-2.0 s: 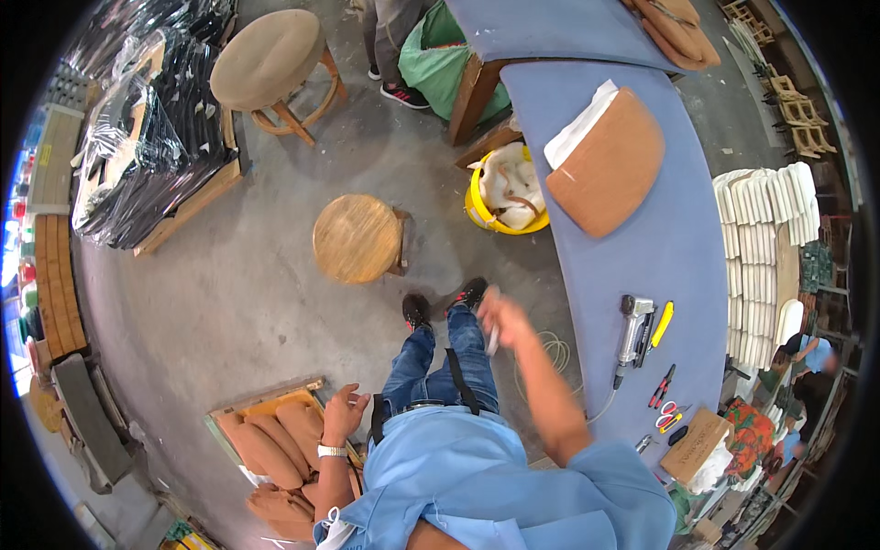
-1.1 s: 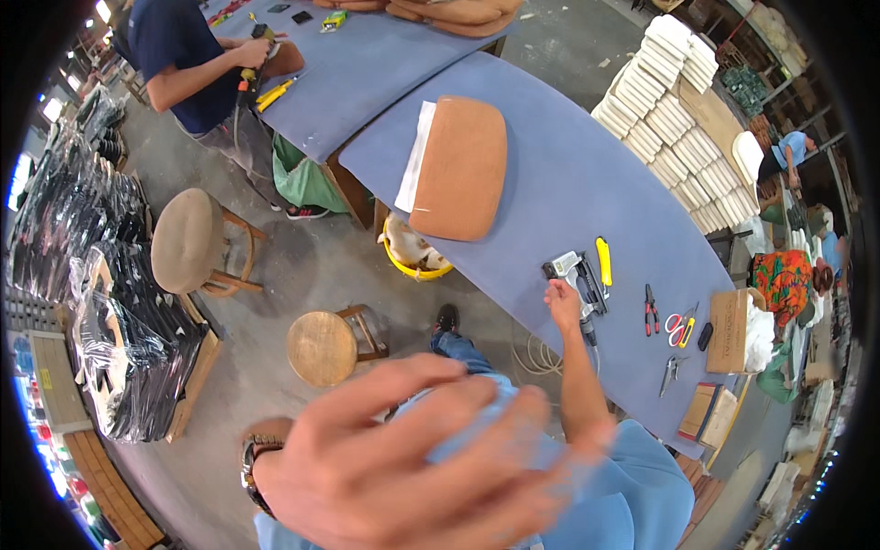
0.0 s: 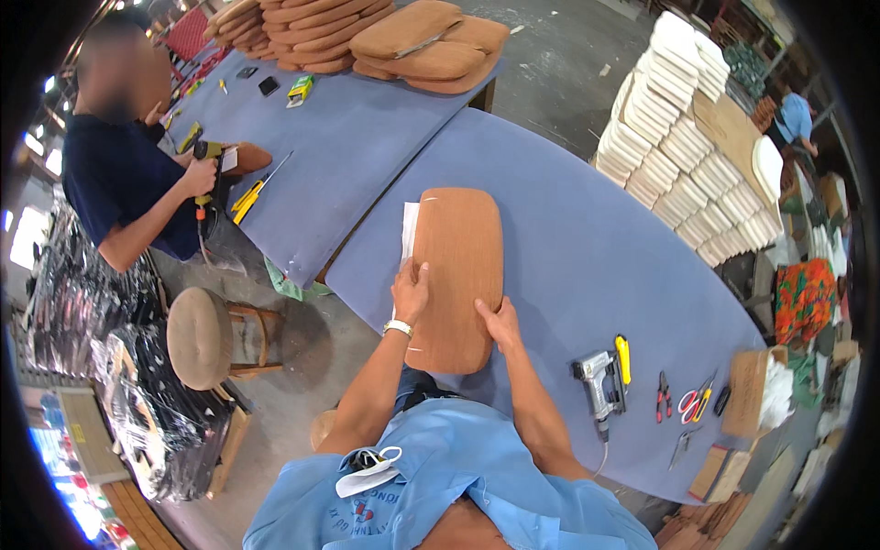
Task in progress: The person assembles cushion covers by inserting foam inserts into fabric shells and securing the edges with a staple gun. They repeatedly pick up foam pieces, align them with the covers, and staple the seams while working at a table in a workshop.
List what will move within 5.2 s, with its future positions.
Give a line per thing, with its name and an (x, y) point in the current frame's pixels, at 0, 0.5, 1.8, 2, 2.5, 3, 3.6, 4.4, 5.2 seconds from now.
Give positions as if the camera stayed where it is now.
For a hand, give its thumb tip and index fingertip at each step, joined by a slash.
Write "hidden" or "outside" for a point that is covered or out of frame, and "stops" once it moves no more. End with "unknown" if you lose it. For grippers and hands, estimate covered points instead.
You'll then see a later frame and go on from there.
brown fabric-covered cushion: (455, 279) (502, 283) (479, 291) (467, 304) (443, 286) (443, 253) (438, 258) (487, 350) (539, 369)
left hand: (427, 265)/(409, 258) (476, 277)/(482, 266) (440, 299)/(460, 291) (415, 348)/(440, 313) (363, 299)/(400, 279) (352, 271)/(394, 258) (338, 281)/(368, 274) (360, 386)/(364, 381) (581, 328)/(585, 315)
right hand: (478, 302)/(492, 298) (482, 334)/(512, 302) (465, 320)/(486, 293) (455, 348)/(452, 312) (467, 333)/(454, 296) (427, 265)/(425, 263) (504, 241)/(506, 223) (581, 276)/(558, 287) (602, 310)/(577, 307)

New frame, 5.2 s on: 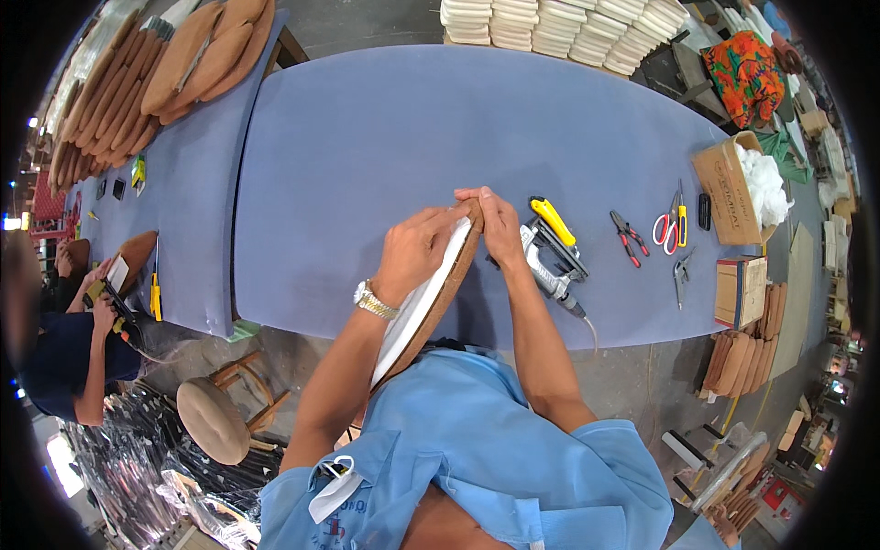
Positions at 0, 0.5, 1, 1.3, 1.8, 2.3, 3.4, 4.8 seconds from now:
brown fabric-covered cushion: (428, 300) (444, 306) (466, 308) (470, 308) (468, 311) (468, 310) (437, 318) (386, 300)
left hand: (459, 226)/(460, 206) (486, 237)/(493, 210) (507, 225)/(510, 206) (512, 230)/(511, 215) (509, 223)/(513, 209) (518, 227)/(510, 215) (511, 243)/(507, 217) (275, 223)/(305, 229)
right hand: (484, 187)/(459, 197) (502, 212)/(495, 197) (519, 223)/(513, 210) (526, 225)/(520, 213) (527, 218)/(526, 213) (526, 227)/(526, 216) (518, 236)/(520, 224) (302, 277)/(290, 243)

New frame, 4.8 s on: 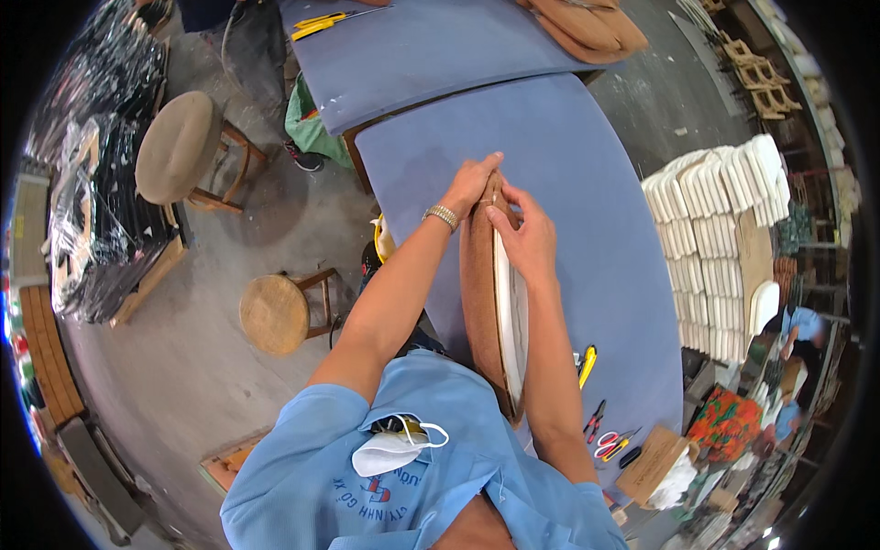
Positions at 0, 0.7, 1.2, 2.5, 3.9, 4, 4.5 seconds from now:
brown fabric-covered cushion: (494, 296) (488, 291) (473, 295) (446, 285) (455, 303) (454, 304) (456, 292)
left hand: (500, 154)/(502, 183) (481, 151)/(492, 185) (449, 172)/(452, 166) (430, 183)/(428, 167) (413, 187)/(410, 176) (414, 189)/(410, 177) (422, 182)/(418, 175)
right hand: (488, 212)/(505, 184) (496, 209)/(507, 206) (457, 200)/(463, 193) (441, 187)/(445, 174) (421, 200)/(429, 190) (421, 199)/(431, 191) (430, 189)/(439, 183)

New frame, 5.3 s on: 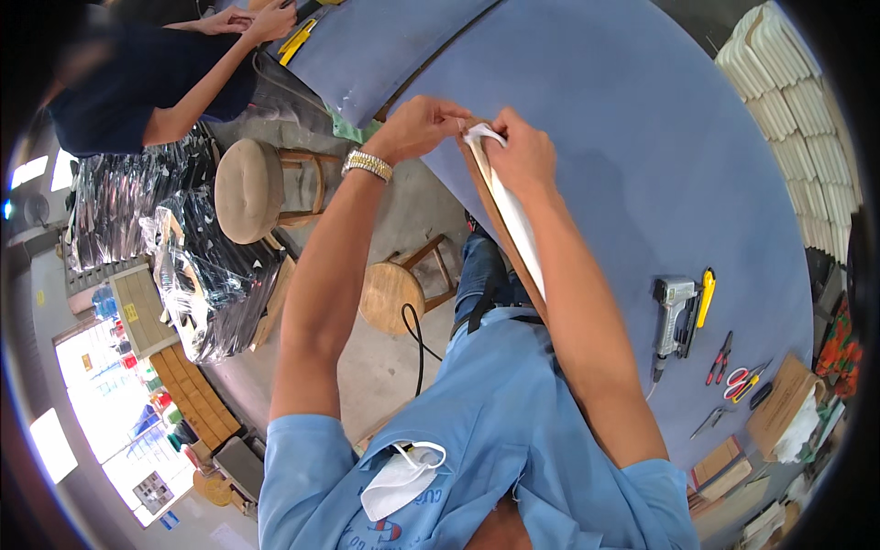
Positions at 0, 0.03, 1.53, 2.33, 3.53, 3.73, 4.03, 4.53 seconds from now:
brown fabric-covered cushion: (520, 231) (523, 228) (582, 220) (573, 236) (539, 232) (535, 233) (539, 235) (553, 243)
left hand: (464, 124)/(468, 116) (466, 124)/(472, 116) (543, 107)/(537, 92) (513, 123)/(514, 99) (482, 126)/(486, 107) (482, 125)/(485, 106) (487, 129)/(482, 112) (448, 151)/(441, 139)
right hand: (489, 136)/(497, 129) (493, 137)/(500, 130) (550, 117)/(552, 107) (564, 162)/(574, 124) (501, 127)/(497, 118) (497, 129)/(496, 117) (505, 141)/(511, 128) (466, 156)/(471, 140)

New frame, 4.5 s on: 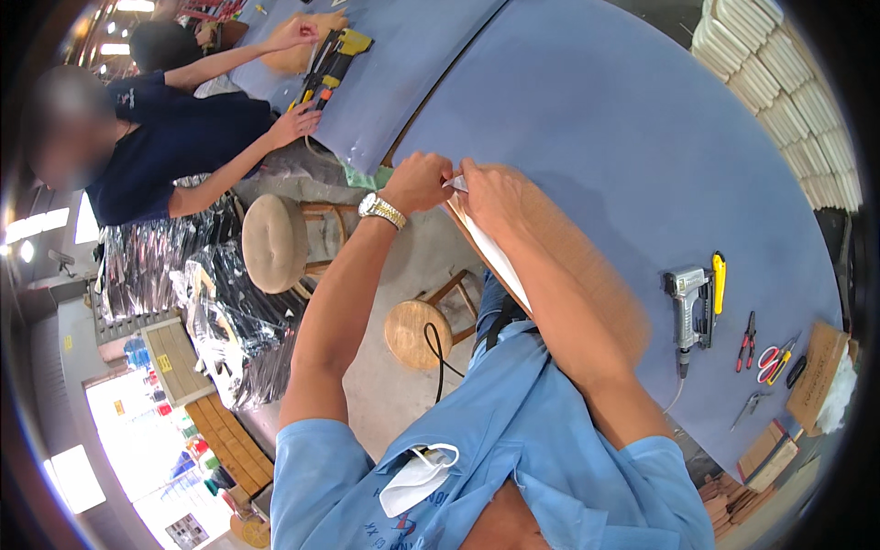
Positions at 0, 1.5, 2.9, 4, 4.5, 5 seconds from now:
brown fabric-covered cushion: (557, 261) (580, 255) (567, 251) (572, 242) (570, 222) (580, 208)
left hand: (449, 190)/(442, 180) (472, 211)/(472, 197) (475, 210)/(476, 197) (472, 208)/(477, 196) (488, 140)/(491, 121) (531, 123)/(529, 112)
right hand: (465, 192)/(468, 176) (487, 209)/(491, 197) (494, 205)/(496, 196) (506, 211)/(502, 193) (529, 145)/(533, 139) (547, 130)/(550, 123)

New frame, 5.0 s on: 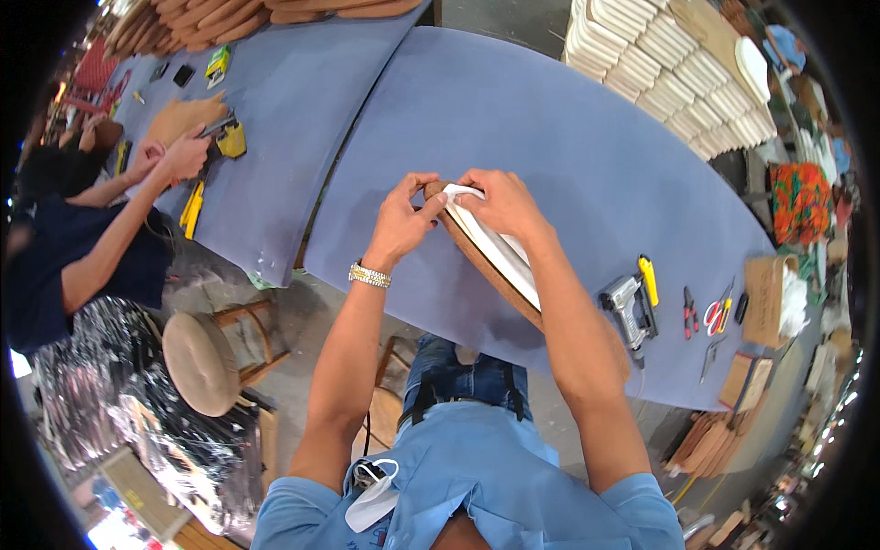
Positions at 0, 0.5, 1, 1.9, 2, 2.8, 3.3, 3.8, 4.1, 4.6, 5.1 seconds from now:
brown fabric-covered cushion: (512, 268) (513, 258) (532, 265) (532, 267) (538, 257) (548, 244) (542, 272) (523, 313) (525, 317) (526, 317) (545, 307)
left hand: (445, 196)/(437, 181) (461, 172)/(455, 156) (444, 175)/(441, 160) (434, 197)/(430, 178) (437, 198)/(434, 175) (469, 196)/(471, 164) (471, 267)/(469, 228) (456, 329)/(449, 295) (455, 332)/(451, 300) (448, 336)/(448, 305) (437, 324)/(437, 298)
right hand: (462, 199)/(461, 188) (469, 181)/(466, 170) (462, 174)/(460, 170) (456, 194)/(451, 181) (459, 194)/(452, 183) (490, 181)/(484, 176) (557, 257)/(554, 233) (474, 318)/(461, 306) (466, 328)/(458, 319) (461, 337)/(454, 329) (451, 317)/(448, 295)

